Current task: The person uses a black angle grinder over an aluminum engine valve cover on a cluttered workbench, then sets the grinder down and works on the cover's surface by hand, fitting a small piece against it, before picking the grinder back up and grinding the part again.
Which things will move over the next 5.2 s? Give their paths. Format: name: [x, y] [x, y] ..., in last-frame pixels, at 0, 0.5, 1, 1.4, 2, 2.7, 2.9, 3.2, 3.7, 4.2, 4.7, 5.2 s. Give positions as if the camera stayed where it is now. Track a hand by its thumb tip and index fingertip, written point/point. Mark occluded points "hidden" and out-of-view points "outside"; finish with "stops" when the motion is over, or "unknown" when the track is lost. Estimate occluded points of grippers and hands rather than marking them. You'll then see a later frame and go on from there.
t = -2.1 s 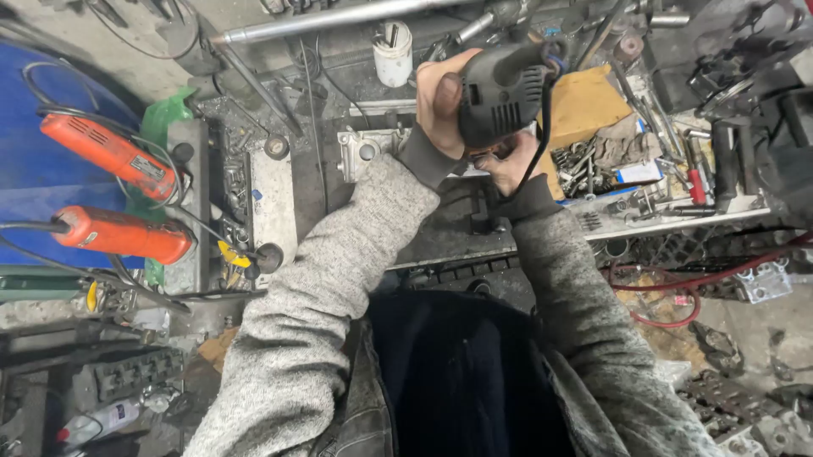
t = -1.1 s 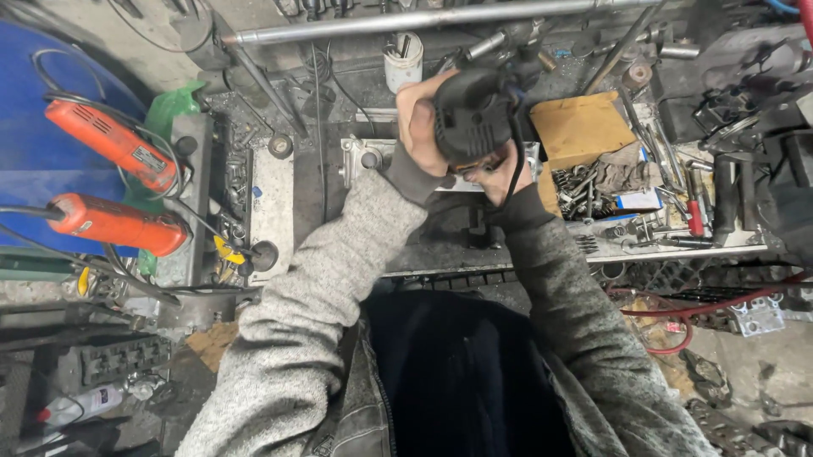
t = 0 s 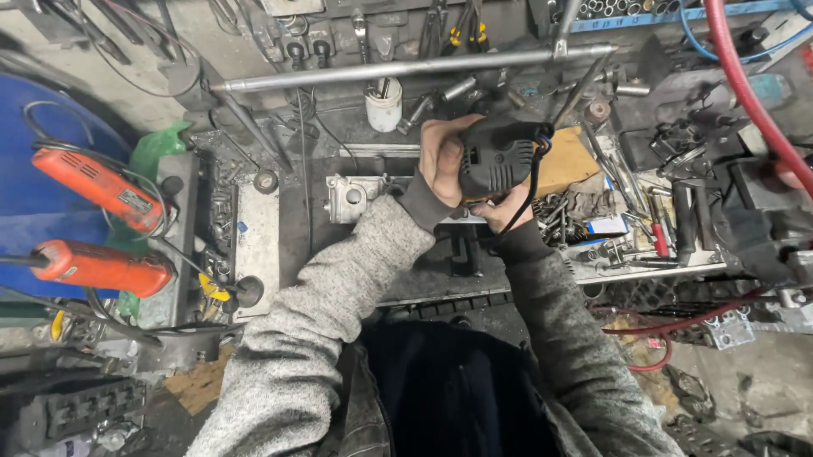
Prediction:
black and orange corded grinder: [493, 165] [487, 159] [490, 179] [490, 204] [490, 197] [461, 208] [468, 201] [442, 203] [423, 214] [410, 225] [430, 192] [406, 146]
left hand: [454, 148]/[476, 122] [443, 147]/[464, 116] [446, 167]/[481, 142] [443, 194]/[498, 169] [445, 196]/[466, 160] [423, 209]/[460, 176] [430, 213]/[442, 174] [391, 206]/[436, 176] [367, 213]/[413, 188] [335, 222]/[406, 194] [380, 189]/[399, 155] [346, 142]/[378, 113]
right hand: [468, 209]/[483, 155] [463, 205]/[481, 142] [465, 227]/[482, 163] [466, 239]/[482, 176] [476, 238]/[472, 180] [456, 248]/[454, 179] [460, 247]/[464, 188] [436, 247]/[451, 192] [411, 252]/[423, 201] [390, 257]/[413, 202] [411, 227]/[440, 177] [419, 202]/[427, 176]

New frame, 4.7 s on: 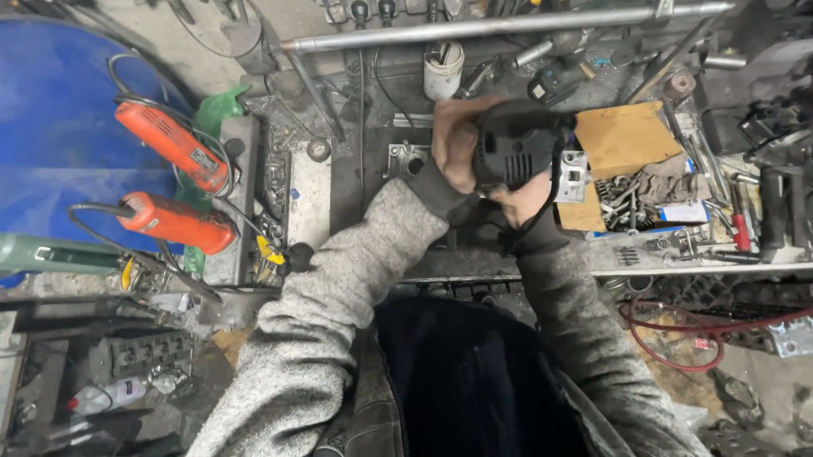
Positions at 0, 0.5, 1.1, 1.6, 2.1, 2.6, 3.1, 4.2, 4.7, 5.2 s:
black and orange corded grinder: [513, 150] [482, 102] [490, 111] [457, 97] [456, 119] [464, 146] [493, 141] [358, 183] [371, 191] [336, 180]
left hand: [473, 142]/[492, 107] [439, 91]/[467, 62] [498, 152]/[441, 89] [383, 79]/[442, 47] [359, 100]/[425, 69] [433, 141]/[386, 130] [494, 157]/[451, 129] [249, 188]/[336, 151] [264, 188]/[357, 154] [211, 187]/[311, 151]
right hand: [484, 188]/[515, 137] [482, 165]/[492, 138] [477, 167]/[479, 128] [451, 156]/[456, 141] [440, 171]/[463, 141] [447, 193]/[456, 140] [478, 197]/[487, 149] [366, 222]/[387, 175] [378, 235]/[409, 183] [360, 227]/[376, 166]

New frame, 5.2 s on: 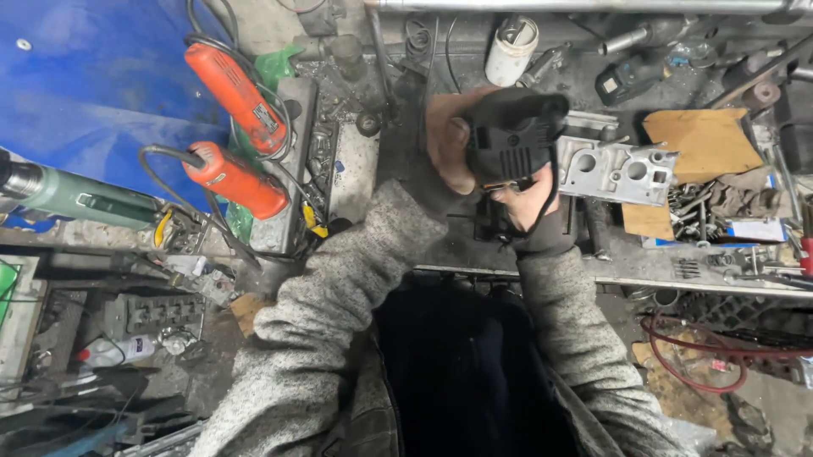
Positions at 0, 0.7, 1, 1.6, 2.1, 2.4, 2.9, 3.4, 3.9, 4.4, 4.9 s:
black and orange corded grinder: [508, 142] [568, 70] [544, 68] [526, 57] [494, 46] [516, 50] [530, 38] [610, 38] [589, 48] [577, 65] [562, 86]
left hand: [451, 122]/[525, 104] [576, 52]/[595, 30] [541, 55]/[569, 29] [506, 22]/[540, 0] [447, 14]/outside [483, 7]/outside [540, 37]/outside outside outside [588, 54]/[569, 22] [534, 50]/[579, 38]
right hand: [496, 198]/[512, 137] [533, 137]/[535, 113] [523, 126]/[529, 98] [514, 130]/[523, 95] [494, 118]/[510, 100] [499, 116]/[509, 84] [508, 106]/[515, 77] [559, 109]/[572, 79] [547, 115]/[556, 85] [539, 131]/[547, 106] [515, 149]/[547, 97]

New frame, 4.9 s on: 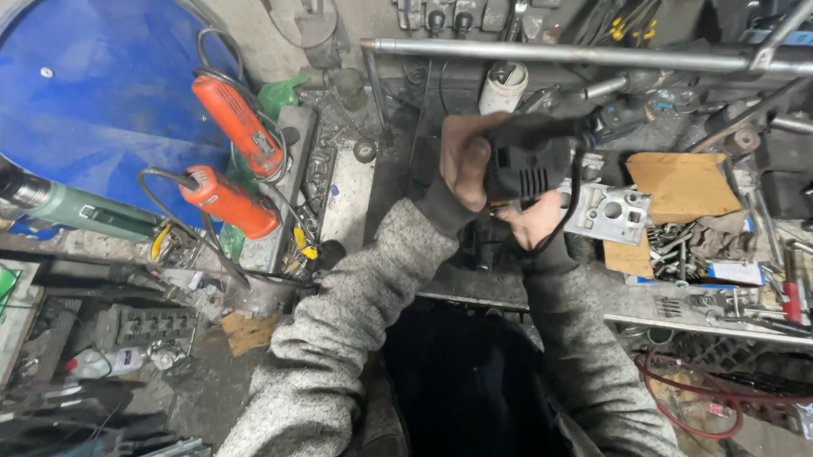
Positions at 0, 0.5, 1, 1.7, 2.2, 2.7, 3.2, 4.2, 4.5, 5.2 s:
black and orange corded grinder: [526, 163] [512, 170] [516, 171] [495, 154] [501, 187] [639, 206] outside [723, 188] [753, 183] [728, 208]
left hand: [477, 149]/[534, 128] [452, 158]/[513, 136] [456, 148]/[517, 134] [422, 131]/[492, 119] [435, 168]/[485, 145] [630, 179]/[677, 168] outside [737, 165]/[750, 137] [793, 162]/[794, 134] [747, 183]/[758, 157]
right hand: [488, 210]/[521, 162] [481, 216]/[503, 172] [487, 218]/[507, 169] [479, 205]/[491, 180] [478, 233]/[502, 189] [580, 245]/[618, 203] [694, 252]/[721, 231] [651, 231]/[665, 192] [660, 230]/[669, 203] [672, 251]/[688, 198]

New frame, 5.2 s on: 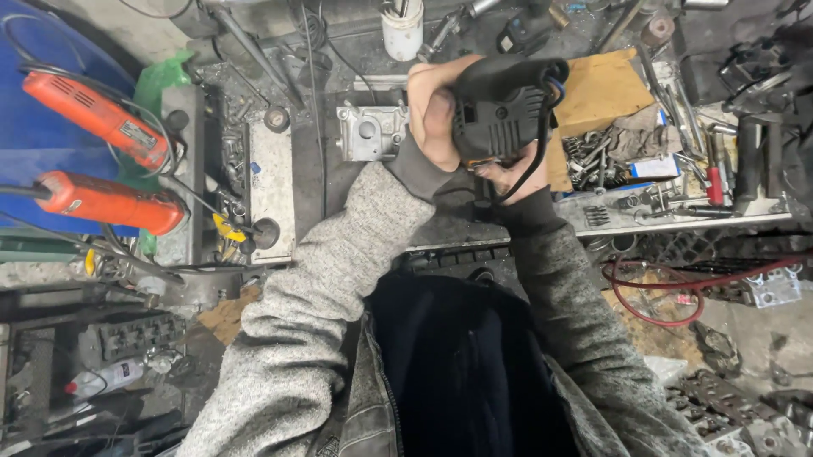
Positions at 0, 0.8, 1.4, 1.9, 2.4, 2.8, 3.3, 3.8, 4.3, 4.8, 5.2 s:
black and orange corded grinder: [495, 117] [464, 102] [457, 64] [541, 14] [340, 276] [343, 293] [312, 240] [313, 209] [257, 206] stops
left hand: [441, 99]/[480, 62] [387, 107]/[411, 61] [373, 66]/[338, 29] [211, 32]/outside [297, 274]/[336, 208] [344, 311]/[318, 269] [300, 247]/[268, 239] [303, 210]/[271, 206] [329, 198]/[316, 179] [558, 239]/[534, 165] [593, 236]/[573, 208]
right hand: [479, 170]/[499, 109] [427, 160]/[447, 112] [412, 129]/[420, 102] [466, 83]/[470, 6] [397, 267]/[390, 169] [363, 295]/[314, 234] [290, 278]/[265, 238] [398, 225]/[402, 209] [522, 180]/[531, 173] [557, 199]/[560, 177] [584, 194]/[598, 162]

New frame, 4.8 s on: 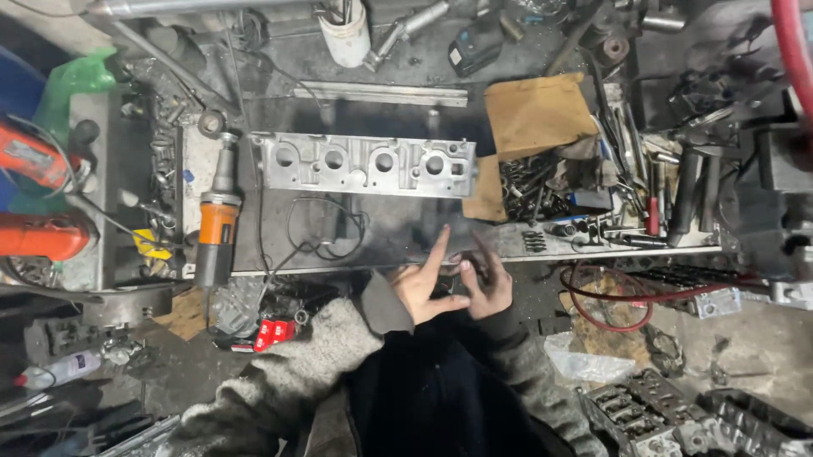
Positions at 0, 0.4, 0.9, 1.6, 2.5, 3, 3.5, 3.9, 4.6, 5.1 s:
thin dark abrasive strip: hidden hidden hidden hidden outside [439, 51] [435, 218] [491, 250] [468, 220] [464, 198]
left hand: [462, 304]/[442, 225] [494, 304]/[480, 270] [469, 291]/[446, 264] [289, 218]/[300, 202] [271, 194]/[287, 187] [268, 137]/[274, 110] [430, 229]/[428, 219] [468, 225]/[462, 215] [456, 213]/[450, 211] [466, 241]/[462, 204]
right hand: [467, 257]/[473, 231] [492, 254]/[506, 221] [470, 194]/[485, 156] outside outside [470, 90]/[465, 92] [442, 225]/[440, 220] [485, 238]/[471, 222] [471, 228]/[474, 220] [475, 209]/[475, 202]

